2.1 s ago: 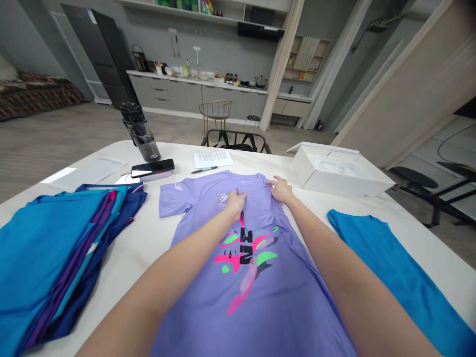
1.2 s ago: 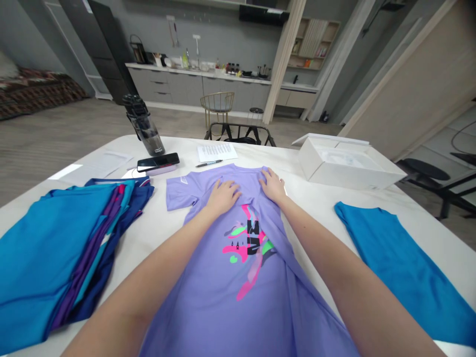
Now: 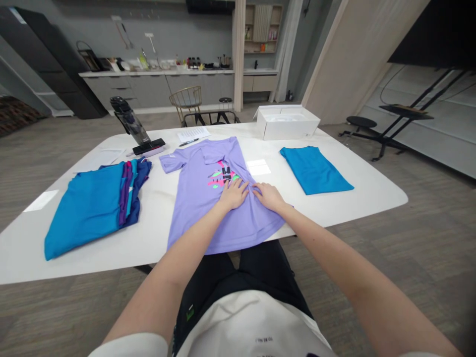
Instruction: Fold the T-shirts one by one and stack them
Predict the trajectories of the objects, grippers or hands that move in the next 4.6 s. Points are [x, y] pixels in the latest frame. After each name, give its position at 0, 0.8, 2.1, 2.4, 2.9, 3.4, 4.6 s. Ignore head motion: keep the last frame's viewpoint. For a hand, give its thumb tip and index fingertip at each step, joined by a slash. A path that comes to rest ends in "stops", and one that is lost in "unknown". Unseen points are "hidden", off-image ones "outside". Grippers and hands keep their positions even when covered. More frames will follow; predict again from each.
left hand: [248, 191]/[249, 182] [262, 207]/[263, 196] [245, 242]/[246, 242] [248, 228]/[244, 228] [248, 223]/[244, 224] [238, 219]/[239, 203] [205, 148]/[206, 144]
right hand: [254, 191]/[253, 187] [280, 216]/[276, 214] [264, 243]/[262, 241] [257, 221]/[256, 221] [236, 188]/[235, 184] [218, 165]/[219, 158] [237, 140]/[237, 136]

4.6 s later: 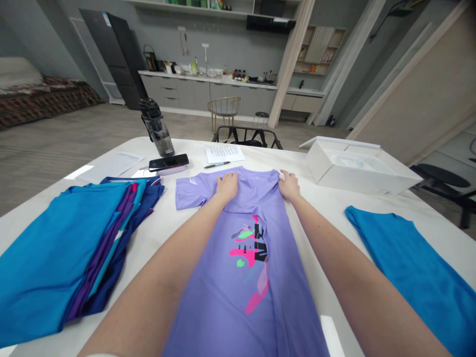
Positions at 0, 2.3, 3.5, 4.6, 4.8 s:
lavender printed T-shirt: [247, 248] [255, 254] [258, 265] [266, 299] [268, 305]
left hand: [236, 181]/[238, 175] [273, 178]/[271, 171] [254, 237]/[254, 220] [238, 356]/[232, 334] outside
right hand: [281, 179]/[281, 171] [276, 178]/[275, 178] [262, 225]/[262, 217] [259, 275]/[251, 268] [267, 276]/[258, 266]

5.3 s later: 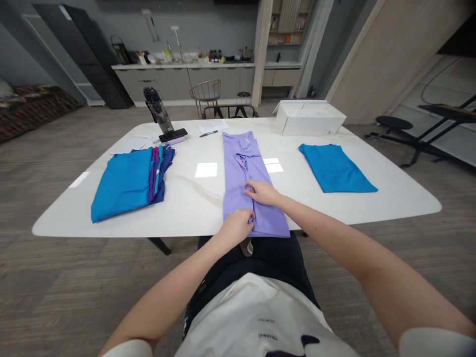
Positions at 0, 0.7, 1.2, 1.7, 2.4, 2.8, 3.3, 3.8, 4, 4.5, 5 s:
lavender printed T-shirt: [248, 180] [251, 184] [250, 182] [252, 184] [249, 168] [246, 166] [247, 165] [247, 163] [247, 163] [246, 162] [244, 157]
left hand: [251, 222]/[254, 219] [253, 222]/[259, 221] [249, 224]/[251, 210] [226, 226]/[238, 227] [242, 180]/[240, 181] [239, 173]/[234, 175] [237, 162]/[233, 163] [232, 155]/[228, 162] [234, 163]/[228, 163] [232, 157]/[229, 153] [231, 142]/[224, 137]
right hand: [246, 192]/[245, 188] [254, 205]/[252, 200] [252, 214]/[250, 202] [284, 212]/[275, 214] [276, 183]/[276, 185] [263, 173]/[268, 176] [263, 165]/[266, 166] [265, 161]/[266, 165] [263, 164]/[265, 165] [258, 155]/[261, 158] [254, 139]/[256, 139]

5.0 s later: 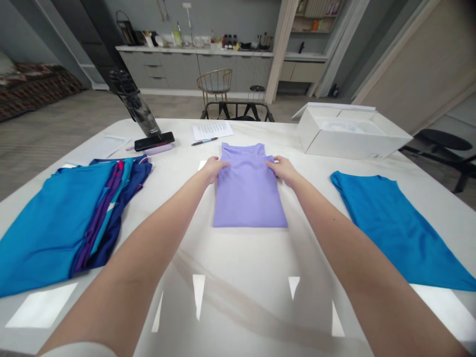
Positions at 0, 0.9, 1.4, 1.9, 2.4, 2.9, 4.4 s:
lavender printed T-shirt: [248, 186] [247, 180] [248, 178] [245, 180] [245, 192] [245, 186] [246, 232]
left hand: [231, 163]/[222, 152] [243, 160]/[243, 154] [244, 172]/[247, 165] [242, 210]/[238, 193] [209, 226]/[221, 215] [214, 213]/[217, 212] [223, 186]/[214, 177]
right hand: [266, 162]/[267, 161] [256, 154]/[260, 145] [259, 169]/[263, 162] [261, 205]/[263, 191] [281, 233]/[276, 218] [276, 214]/[272, 210] [260, 188]/[268, 185]

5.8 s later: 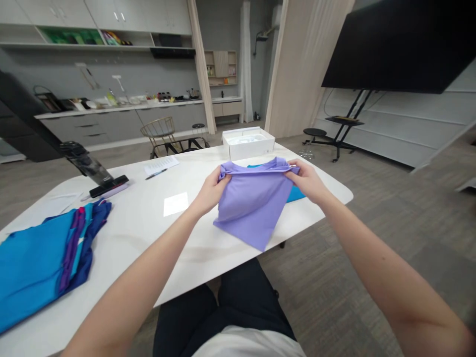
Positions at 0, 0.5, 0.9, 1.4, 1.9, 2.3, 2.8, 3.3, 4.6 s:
lavender printed T-shirt: [253, 198] [286, 201] [279, 177] [270, 180] [272, 177] [266, 176] stops
blue T-shirt with white print: [31, 263] [31, 263] [31, 263] [31, 263] [31, 263] [31, 263] [31, 263] [14, 280] [179, 215]
left hand: [230, 174]/[233, 171] [261, 180]/[262, 180] [259, 155]/[258, 155] [269, 188]/[270, 181] [258, 205]/[262, 201] [204, 217]/[210, 213] [134, 234]/[142, 230] [30, 253]/[32, 253] [163, 211]/[150, 210]
right hand: [282, 172]/[283, 169] [292, 169]/[293, 168] [286, 148]/[287, 147] [270, 173]/[270, 168] [265, 194]/[267, 186] [266, 190]/[265, 185] [174, 214]/[175, 215] [80, 247]/[80, 250] [199, 208]/[202, 205]

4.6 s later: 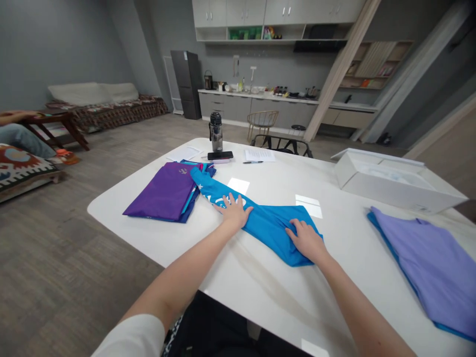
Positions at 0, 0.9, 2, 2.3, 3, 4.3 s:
blue T-shirt with white print: [262, 218] [302, 229] [288, 240] [276, 232] [279, 239] [272, 232]
left hand: [252, 206]/[242, 197] [320, 213]/[320, 205] [274, 196]/[274, 200] unknown
right hand: [288, 228]/[290, 225] [300, 241]/[308, 242] [292, 240]/[297, 253] [292, 225]/[296, 223] [293, 214]/[294, 212] [268, 186]/[271, 189]

